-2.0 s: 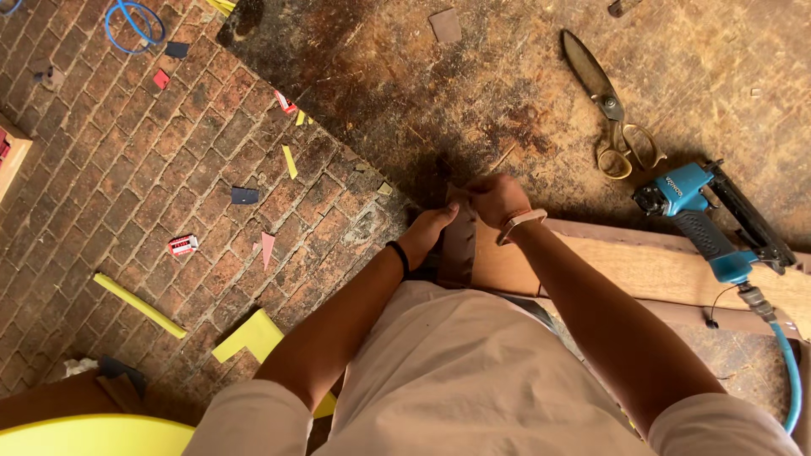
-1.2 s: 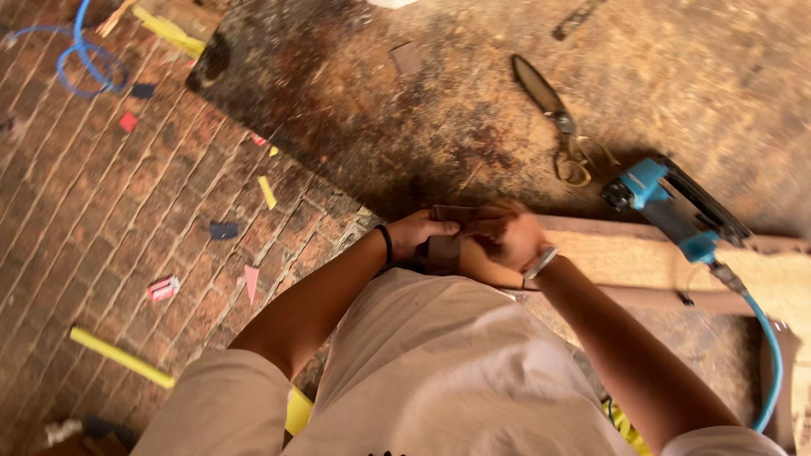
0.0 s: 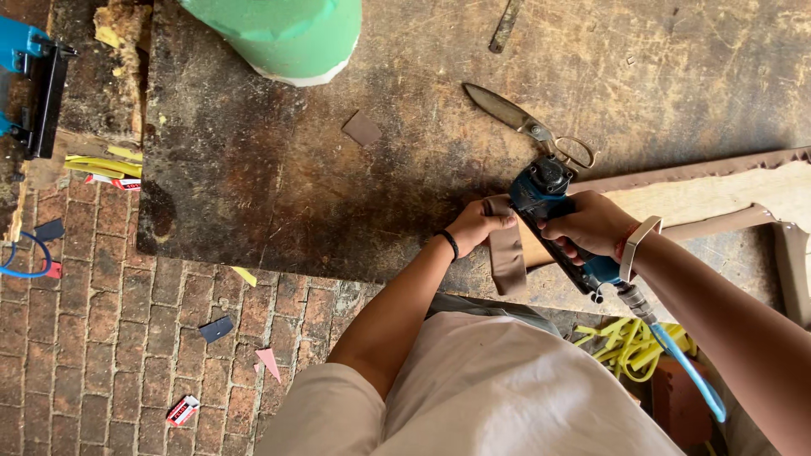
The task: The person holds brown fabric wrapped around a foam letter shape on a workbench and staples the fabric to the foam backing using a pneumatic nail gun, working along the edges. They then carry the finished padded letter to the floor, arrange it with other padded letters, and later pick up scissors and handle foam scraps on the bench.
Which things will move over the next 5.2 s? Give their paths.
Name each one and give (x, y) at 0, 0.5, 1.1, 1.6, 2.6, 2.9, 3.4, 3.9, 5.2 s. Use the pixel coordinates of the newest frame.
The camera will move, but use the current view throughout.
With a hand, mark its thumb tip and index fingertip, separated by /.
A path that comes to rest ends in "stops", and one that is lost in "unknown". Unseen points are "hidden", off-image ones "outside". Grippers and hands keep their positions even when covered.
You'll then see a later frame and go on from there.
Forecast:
L-shaped wooden panel wrapped in brown fabric: (678, 200) (689, 216) (712, 232) outside (750, 233) (775, 223) (737, 236) (742, 236) (765, 215)
blue pneumatic staple gun: (560, 222) (555, 243) (747, 192) outside (769, 192) (711, 257) (662, 269) (652, 267) (711, 255)
left hand: (516, 219)/(518, 208) (522, 230)/(527, 218) (549, 198)/(567, 224) (627, 196)/(621, 219) (638, 251)/(635, 218) (620, 259)/(623, 224) (599, 271)/(601, 239) (565, 256)/(562, 259) (559, 240)/(546, 205)
right hand: (544, 234)/(546, 235) (541, 255)/(548, 261) (709, 213)/(739, 175) (652, 218)/(655, 212) (750, 207)/(795, 171) (708, 267)/(713, 279) (654, 283)/(672, 302) (643, 280)/(668, 304) (728, 291)/(741, 252)

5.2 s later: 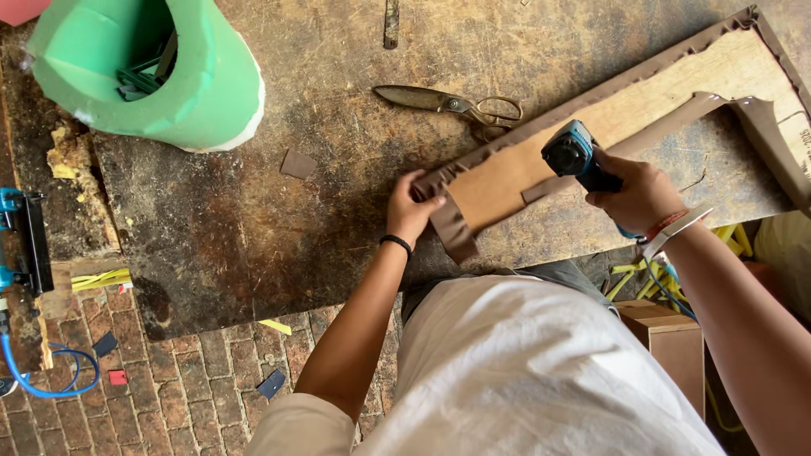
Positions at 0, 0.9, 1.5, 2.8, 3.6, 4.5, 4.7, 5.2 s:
L-shaped wooden panel wrapped in brown fabric: (608, 114) (576, 108) (573, 111) (605, 132) (632, 123) (637, 122) (647, 117) (620, 122)
blue pneumatic staple gun: (587, 167) (640, 92) (640, 92) (656, 93) (527, 279) (513, 281) (520, 281) (646, 291)
left hand: (445, 202)/(426, 175) (478, 239)/(483, 238) (475, 230)/(490, 241) (493, 229)/(464, 176) (508, 253)/(476, 198) (493, 241)/(471, 202) (495, 243)/(474, 202) (717, 240)/(707, 248)
right hand: (589, 197)/(591, 156) (498, 231)/(478, 231) (493, 230)/(485, 228) (622, 130)/(665, 69) (535, 304)/(546, 297) (529, 316)/(538, 295) (540, 313)/(549, 302) (677, 316)/(686, 311)

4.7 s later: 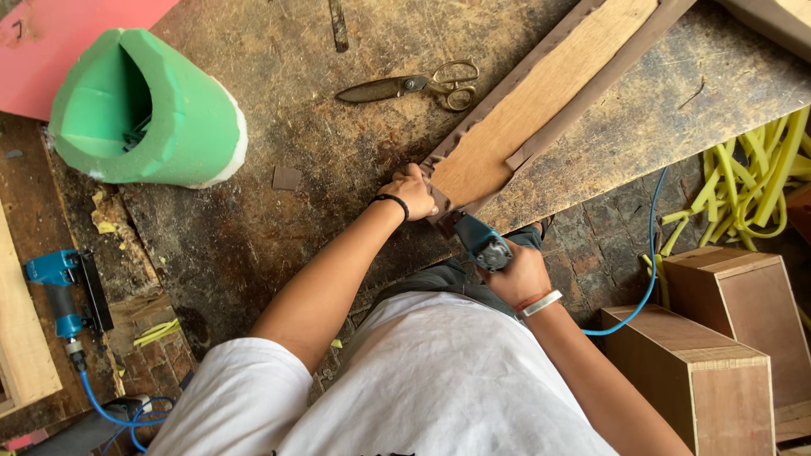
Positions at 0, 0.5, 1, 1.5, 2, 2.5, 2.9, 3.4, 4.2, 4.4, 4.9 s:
L-shaped wooden panel wrapped in brown fabric: (592, 48) (566, 62) (566, 62) (566, 62) (561, 61) (547, 23) outside outside outside outside outside
blue pneumatic staple gun: (480, 242) (613, 224) (713, 144) (804, 97) outside outside stops
left hand: (435, 208)/(410, 175) (572, 139)/(573, 151) unknown
right hand: (481, 264)/(492, 252) (616, 236)/(632, 231) (755, 138)/(765, 138) outside outside outside outside outside outside outside outside

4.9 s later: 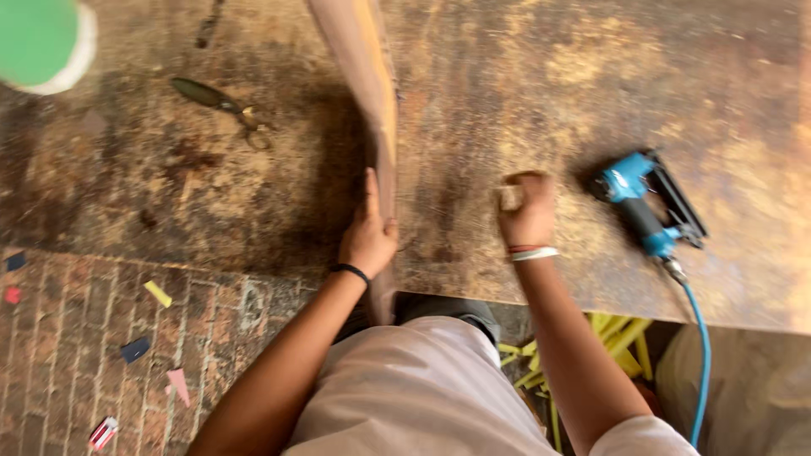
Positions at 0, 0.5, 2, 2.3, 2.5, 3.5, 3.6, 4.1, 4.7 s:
L-shaped wooden panel wrapped in brown fabric: (348, 19) (339, 13) (417, 67) (429, 87) (448, 94) (414, 31) (406, 40) (440, 64) (428, 71)
blue pneumatic staple gun: (649, 203) (553, 189) (532, 203) (532, 203) (532, 203) (532, 203) (527, 194) (466, 239) (409, 246)
left hand: (392, 223)/(364, 170) (394, 222)/(365, 169) (415, 224)/(398, 183) (410, 255)/(398, 214) (402, 258)/(394, 219) (402, 258)/(383, 205) (400, 261)/(380, 208) (393, 261)/(379, 216) (392, 268)/(371, 215)
right hand: (497, 198)/(510, 186) (540, 206)/(555, 188) (426, 231)/(413, 250) (429, 230)/(421, 241) (437, 231)/(428, 240) (440, 224)/(444, 222) (491, 226)/(507, 206) (455, 262)/(473, 255) (389, 273)/(414, 267)

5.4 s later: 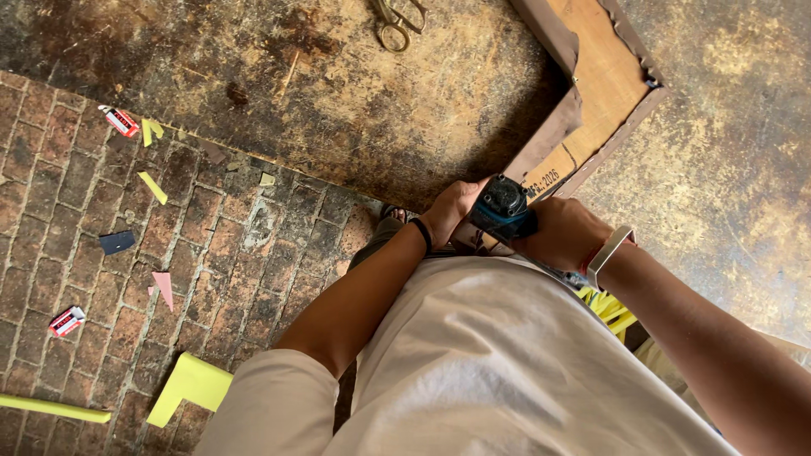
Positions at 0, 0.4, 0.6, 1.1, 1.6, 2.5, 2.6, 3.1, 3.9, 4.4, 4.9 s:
L-shaped wooden panel wrapped in brown fabric: (577, 23) (581, 17) outside outside (536, 21) (596, 84) (605, 75) (580, 85) (565, 115) (578, 107) (574, 109)
blue pneumatic staple gun: (509, 215) (579, 198) (661, 187) (712, 178) (721, 182) (721, 182) (721, 182) (721, 182) (715, 202) (755, 43) (719, 42)
left hand: (479, 182)/(507, 174) (477, 167)/(493, 175) (492, 188)/(496, 183) (624, 17)/(560, 31) (514, 135)/(482, 98) (623, 82)/(597, 42) (640, 52)/(610, 28) outside (649, 36)/outside (653, 34)/outside (639, 45)/outside
right hand: (512, 242)/(529, 234) (570, 213)/(586, 215) (645, 200)/(663, 180) (675, 171)/(695, 148) (600, 93)/(601, 70) outside/(676, 2) outside (692, 6)/(674, 2) (664, 196)/(712, 196) (735, 55)/(752, 45) (703, 59)/(723, 57)

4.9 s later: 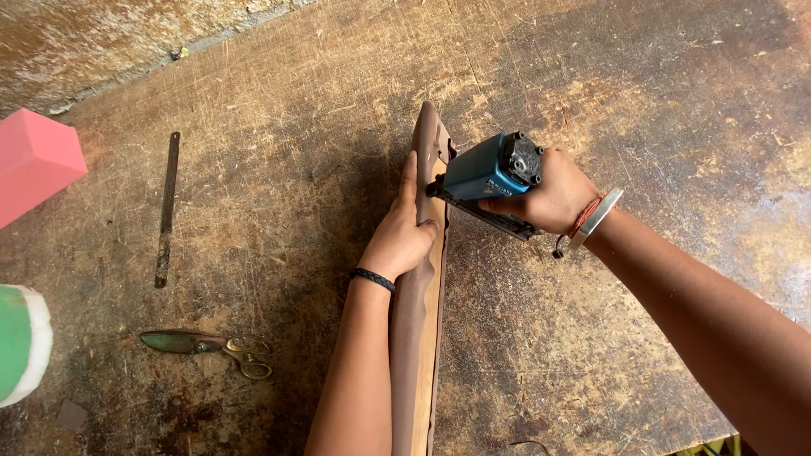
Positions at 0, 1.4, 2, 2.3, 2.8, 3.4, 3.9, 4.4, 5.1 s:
L-shaped wooden panel wrapped in brown fabric: (416, 323) (435, 325) (437, 313) (439, 313) (432, 328) (434, 333) (443, 323) (445, 344) (442, 306)
blue pneumatic staple gun: (492, 181) (570, 224) (570, 224) (570, 224) (536, 260) (506, 293) (539, 298) (574, 283) (574, 283)
left hand: (431, 223)/(409, 151) (444, 213)/(428, 185) (459, 296)/(423, 238) (445, 312)/(420, 240) (440, 314)/(412, 242) (439, 324)/(410, 244) (455, 363)/(415, 293) (431, 430)/(416, 376) (449, 388)/(412, 335)
right hand: (487, 210)/(510, 183) (469, 236)/(452, 246) (463, 244)/(450, 258) (496, 256)/(513, 244) (516, 278)/(532, 254) (495, 317)/(519, 311) (531, 318)/(549, 293) (450, 352)/(449, 357) (463, 301)/(456, 317)

